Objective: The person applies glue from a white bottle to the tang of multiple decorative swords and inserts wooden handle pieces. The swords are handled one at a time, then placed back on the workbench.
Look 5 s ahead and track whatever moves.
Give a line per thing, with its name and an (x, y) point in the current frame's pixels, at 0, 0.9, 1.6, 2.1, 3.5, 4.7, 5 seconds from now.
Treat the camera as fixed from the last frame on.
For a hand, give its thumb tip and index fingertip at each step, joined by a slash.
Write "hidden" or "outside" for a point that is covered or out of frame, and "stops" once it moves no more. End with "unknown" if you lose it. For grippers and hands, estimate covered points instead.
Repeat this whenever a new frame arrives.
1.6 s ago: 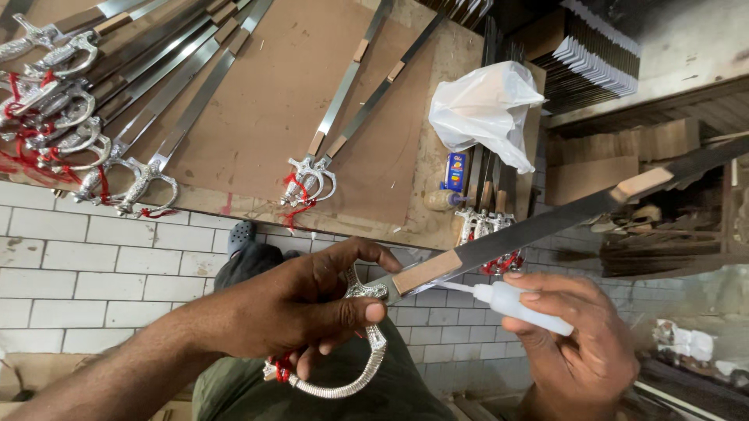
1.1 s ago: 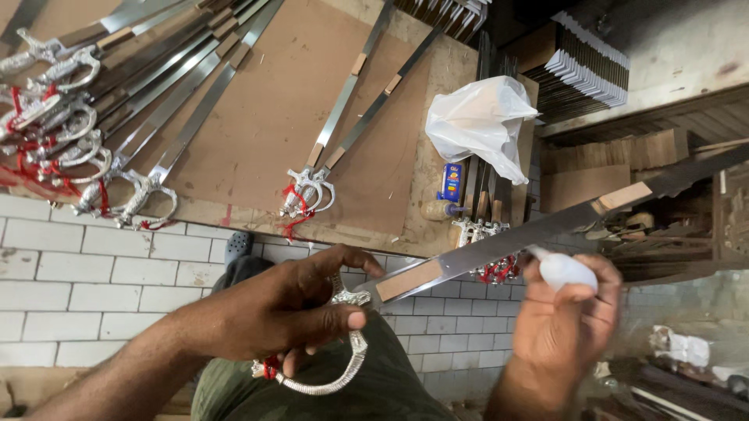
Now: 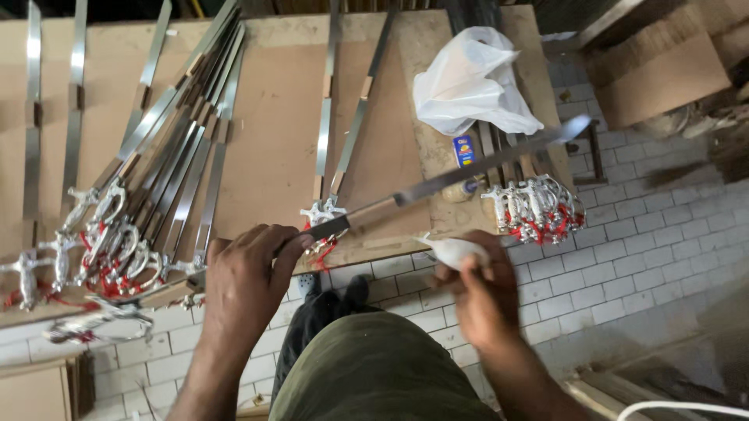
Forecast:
white glue bottle: (456, 251) (511, 308) (510, 326) (484, 319) (442, 327) (311, 284) (239, 312)
silver-hilted sword: (339, 225) (290, 290) (297, 287) (276, 311) (294, 137) stops
silver-hilted sword: (217, 170) (217, 170) (217, 170) (217, 170) (217, 170) (203, 182) (277, 208)
left hand: (304, 242)/(294, 241) (339, 295)/(329, 278) (333, 300)/(291, 289) (348, 318)/(300, 312) (212, 202)/(193, 189) (109, 296)/(106, 270) (61, 309)/(60, 291)
right hand: (468, 261)/(466, 236) (498, 314)/(520, 291) (500, 328)/(533, 309) (470, 322)/(497, 306) (439, 334)/(454, 330) (307, 302)/(330, 276) (229, 328)/(259, 294)

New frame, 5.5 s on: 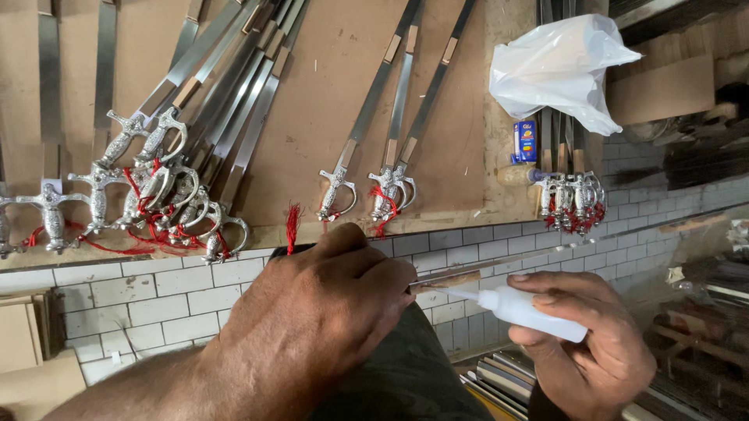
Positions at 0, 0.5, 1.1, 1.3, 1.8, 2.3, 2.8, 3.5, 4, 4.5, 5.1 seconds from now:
white glue bottle: (529, 313) (572, 309) (599, 329) (564, 339) (539, 332) (642, 283) (482, 239) (612, 364) (610, 364) (628, 361) (593, 350)
silver-hilted sword: (585, 243) (603, 250) (635, 189) (614, 198) (611, 205) (590, 208) (461, 232) (387, 264) (388, 275) (375, 268) (379, 255)
left hand: (396, 306)/(391, 290) (410, 309)/(407, 288) (434, 309)/(443, 294) (434, 306)/(444, 295) (435, 309)/(447, 294) (403, 298)/(409, 286) (407, 271)/(390, 228) (442, 277)/(431, 269) (453, 285)/(450, 272) (442, 292)/(432, 258) (457, 287)/(432, 235)
right hand: (509, 316)/(543, 293) (554, 308)/(580, 295) (600, 342)/(626, 317) (554, 349)/(581, 329) (525, 336)/(556, 321) (659, 306)/(649, 277) (500, 252)/(486, 225) (613, 375)/(631, 359) (584, 364)/(628, 356) (614, 359)/(646, 360) (577, 353)/(613, 347)

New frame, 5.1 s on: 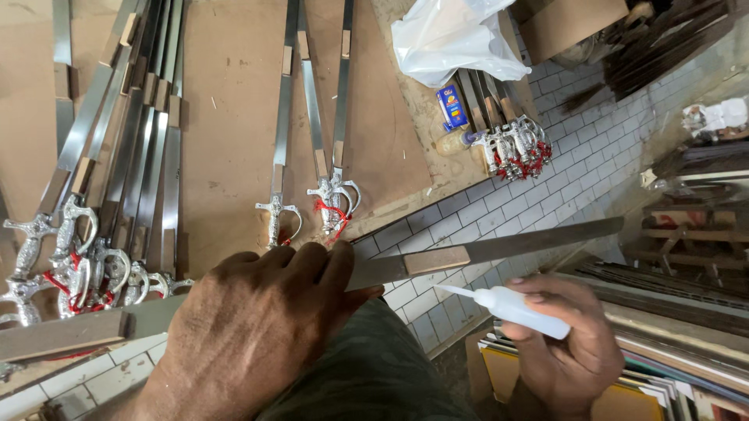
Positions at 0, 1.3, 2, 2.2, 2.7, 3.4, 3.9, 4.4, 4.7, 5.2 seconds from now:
white glue bottle: (520, 311) (492, 282) (461, 263) (441, 258) (437, 254) (429, 297) (438, 318) (491, 297) (509, 288) (469, 323)
silver-hilted sword: (281, 290) (246, 127) (260, 111) stops
silver-hilted sword: (172, 164) (172, 164) (172, 164) (179, 164) (201, 160) (401, 179) (474, 225) (470, 231) (497, 223) (545, 185)
left hand: (365, 298)/(329, 252) (254, 120)/(243, 103) (179, 242)/(149, 234) (192, 248)/(170, 250) (215, 290)/(217, 282) (234, 335)/(229, 325) (291, 364)/(277, 358) (296, 362)/(277, 354) (304, 353)/(305, 326) (333, 323)/(361, 298)
right hand: (505, 320)/(537, 302) (493, 285)/(499, 281) (460, 267)/(468, 264) (441, 266)/(451, 258) (440, 262)/(447, 245) (430, 317)/(442, 271) (423, 332)/(439, 302) (481, 306)/(493, 290) (505, 304)/(532, 272) (452, 329)/(486, 312)

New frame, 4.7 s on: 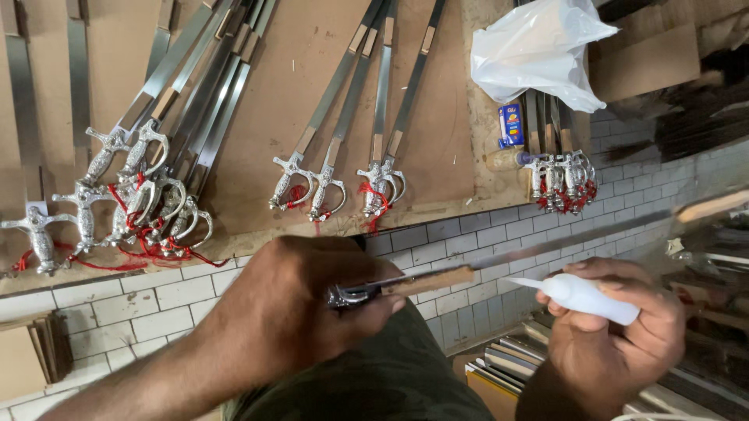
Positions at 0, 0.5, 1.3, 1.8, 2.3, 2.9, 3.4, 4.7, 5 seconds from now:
white glue bottle: (586, 298) (541, 321) (587, 304) (551, 225) (486, 241) (662, 358) (681, 364) (658, 333) (675, 320)
silver-hilted sword: (585, 236) (645, 212) (615, 205) (500, 213) (414, 219) (415, 304) (441, 314) (419, 286) (418, 275)
left hand: (392, 307)/(392, 284) (431, 285)/(447, 272) (420, 282)/(430, 270) (340, 257)/(332, 254) (442, 228)/(427, 230) (518, 317)/(516, 298) (528, 325)/(541, 308) (553, 316)/(504, 302) (553, 301)/(504, 289)
right hand: (581, 311)/(613, 288) (521, 324)/(562, 314) (573, 292)/(616, 295) (565, 247)/(550, 210) (502, 255)/(483, 230) (646, 366)/(682, 347) (665, 368)/(706, 361) (634, 331)/(675, 324) (655, 315)/(695, 312)

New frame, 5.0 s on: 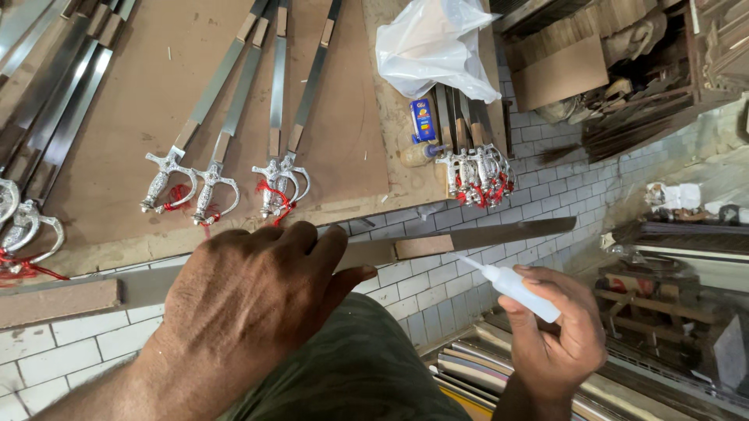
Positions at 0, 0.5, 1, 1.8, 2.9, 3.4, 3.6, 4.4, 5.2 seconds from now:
white glue bottle: (520, 292) (460, 288) (357, 278) (158, 218) (143, 249) outside outside hidden hidden
silver-hilted sword: (269, 269) (186, 106) (186, 68) stops
left hand: (365, 278)/(315, 269) (204, 101)/(185, 89) (123, 48)/(106, 39) outside (13, 189)/outside outside outside unknown
right hand: (504, 290)/(535, 282) (458, 294)/(469, 288) (355, 280)/(367, 279) (154, 230)/(176, 198) (140, 259)/(157, 227) outside outside unknown

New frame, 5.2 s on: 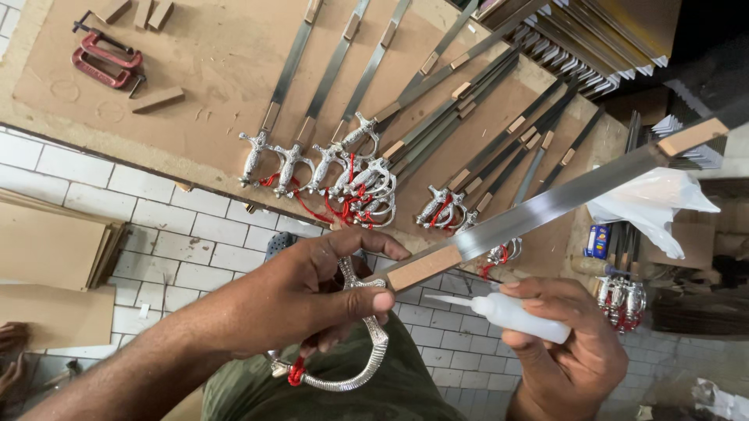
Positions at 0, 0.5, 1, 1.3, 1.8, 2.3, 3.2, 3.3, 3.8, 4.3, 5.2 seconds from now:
white glue bottle: (518, 317) (516, 315) (589, 273) (505, 242) (441, 265) (594, 375) (610, 370) (619, 375) (573, 365) (574, 356) (634, 377)
silver-hilted sword: (568, 196) (558, 214) (559, 223) (524, 218) (466, 225) (391, 286) (381, 291) (369, 286) (376, 284) (381, 281) (496, 192)
left hand: (386, 300)/(404, 258) (390, 309)/(406, 274) (350, 313)/(376, 267) (320, 268)/(323, 242) (415, 245)/(399, 242) (417, 299)/(397, 281) (402, 310)/(376, 272) (383, 310)/(365, 278) (399, 306)/(366, 282) (405, 303)/(373, 269) (510, 193)/(505, 187)
right hand: (501, 328)/(531, 308) (493, 319)/(531, 297) (605, 295)/(593, 257) (524, 254)/(515, 223) (449, 274)/(446, 252) (578, 378)/(608, 362) (591, 362)/(629, 358) (595, 365)/(630, 359) (554, 368)/(583, 354) (550, 349)/(592, 343) (638, 380)/(638, 374)

